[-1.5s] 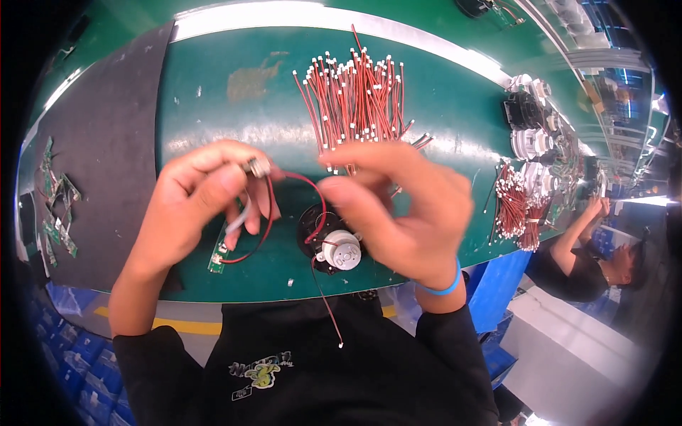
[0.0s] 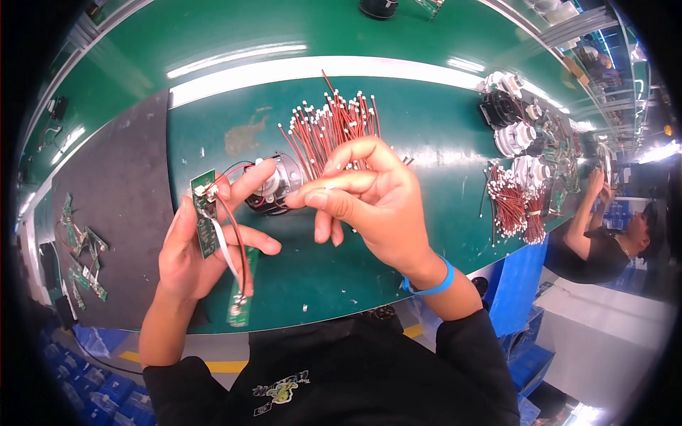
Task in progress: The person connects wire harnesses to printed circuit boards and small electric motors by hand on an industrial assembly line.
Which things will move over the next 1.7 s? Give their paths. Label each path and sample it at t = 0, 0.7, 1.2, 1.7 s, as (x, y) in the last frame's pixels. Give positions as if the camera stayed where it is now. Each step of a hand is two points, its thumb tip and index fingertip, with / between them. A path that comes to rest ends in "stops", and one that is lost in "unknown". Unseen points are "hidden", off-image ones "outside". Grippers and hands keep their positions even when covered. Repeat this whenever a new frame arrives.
green circuit board assembly with wires: (206, 213) (225, 217) (207, 217) (203, 214)
left hand: (172, 190)/(227, 174) (198, 194)/(252, 168) (180, 197)/(225, 168) (178, 196)/(221, 162)
right hand: (322, 190)/(324, 178) (299, 212)/(288, 190) (374, 236)/(412, 169) (403, 266)/(455, 220)

